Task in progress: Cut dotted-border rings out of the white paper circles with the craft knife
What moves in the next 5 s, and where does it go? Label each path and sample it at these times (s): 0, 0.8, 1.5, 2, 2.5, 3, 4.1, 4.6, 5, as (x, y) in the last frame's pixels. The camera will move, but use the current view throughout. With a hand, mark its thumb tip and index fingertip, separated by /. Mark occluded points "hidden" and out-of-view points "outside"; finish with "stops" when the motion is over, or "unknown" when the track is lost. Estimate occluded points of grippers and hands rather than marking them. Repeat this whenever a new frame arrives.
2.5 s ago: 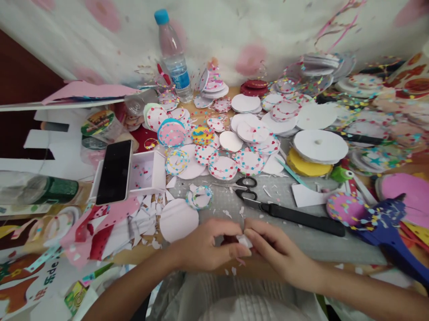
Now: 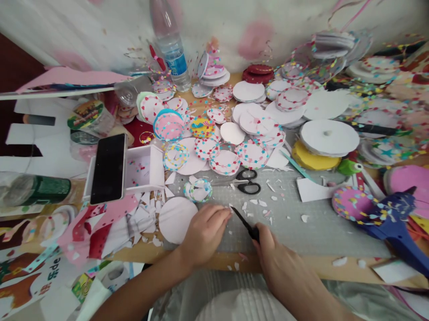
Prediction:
black craft knife: (257, 236) (256, 235) (273, 236) (279, 233) (284, 220) (287, 210) (291, 215) stops
small folded white paper piece: (230, 210) (230, 210) (235, 214) (243, 218) (231, 204) (209, 198) (252, 215) (248, 208) (248, 208)
left hand: (227, 216)/(234, 214) (225, 222)/(239, 215) (232, 219)/(239, 219) (238, 221)/(240, 216) (232, 209)/(227, 202) (215, 202)/(208, 198) (254, 219)/(245, 237) (247, 216)/(255, 221) (246, 213)/(258, 223)
right hand: (258, 241)/(253, 237) (260, 240)/(255, 243) (269, 238)/(262, 229) (272, 240)/(268, 243) unknown

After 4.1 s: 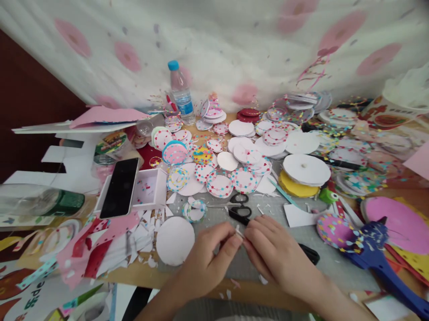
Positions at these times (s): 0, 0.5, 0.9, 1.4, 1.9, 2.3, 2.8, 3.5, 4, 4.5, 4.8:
small folded white paper piece: (239, 234) (236, 227) (237, 228) (235, 233) (233, 230) (227, 230) (227, 239) (229, 247) (227, 246) (226, 243) (227, 235)
left hand: (239, 236)/(233, 255) (235, 234)/(243, 241) (235, 232)/(246, 243) (230, 226)/(231, 246) (227, 231)/(235, 250) (223, 227)/(219, 244) (228, 244)/(219, 247) (225, 251)/(220, 254) (224, 248)/(218, 253) (221, 247)/(227, 248) (222, 241)/(228, 236)
right hand: (244, 241)/(246, 255) (241, 233)/(243, 248) (239, 235)/(240, 252) (232, 239)/(235, 248) (235, 238)/(234, 253) (226, 237)/(233, 250) (229, 242)/(235, 261) (231, 253)/(233, 270) (230, 252)/(234, 269) (233, 247)/(243, 264) (228, 240)/(240, 254)

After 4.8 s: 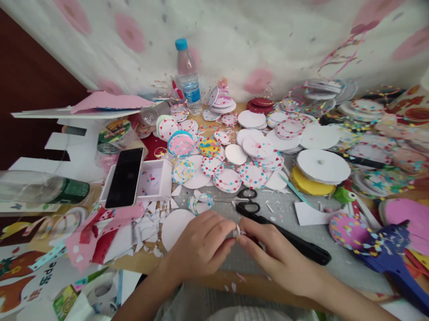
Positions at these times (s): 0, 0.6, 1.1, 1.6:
left hand: (232, 237)/(238, 233) (229, 232)/(240, 227) (236, 231)/(230, 243) (235, 241)/(233, 254)
right hand: (238, 237)/(250, 251) (240, 232)/(250, 248) (242, 235)/(249, 250) (243, 238)/(246, 259)

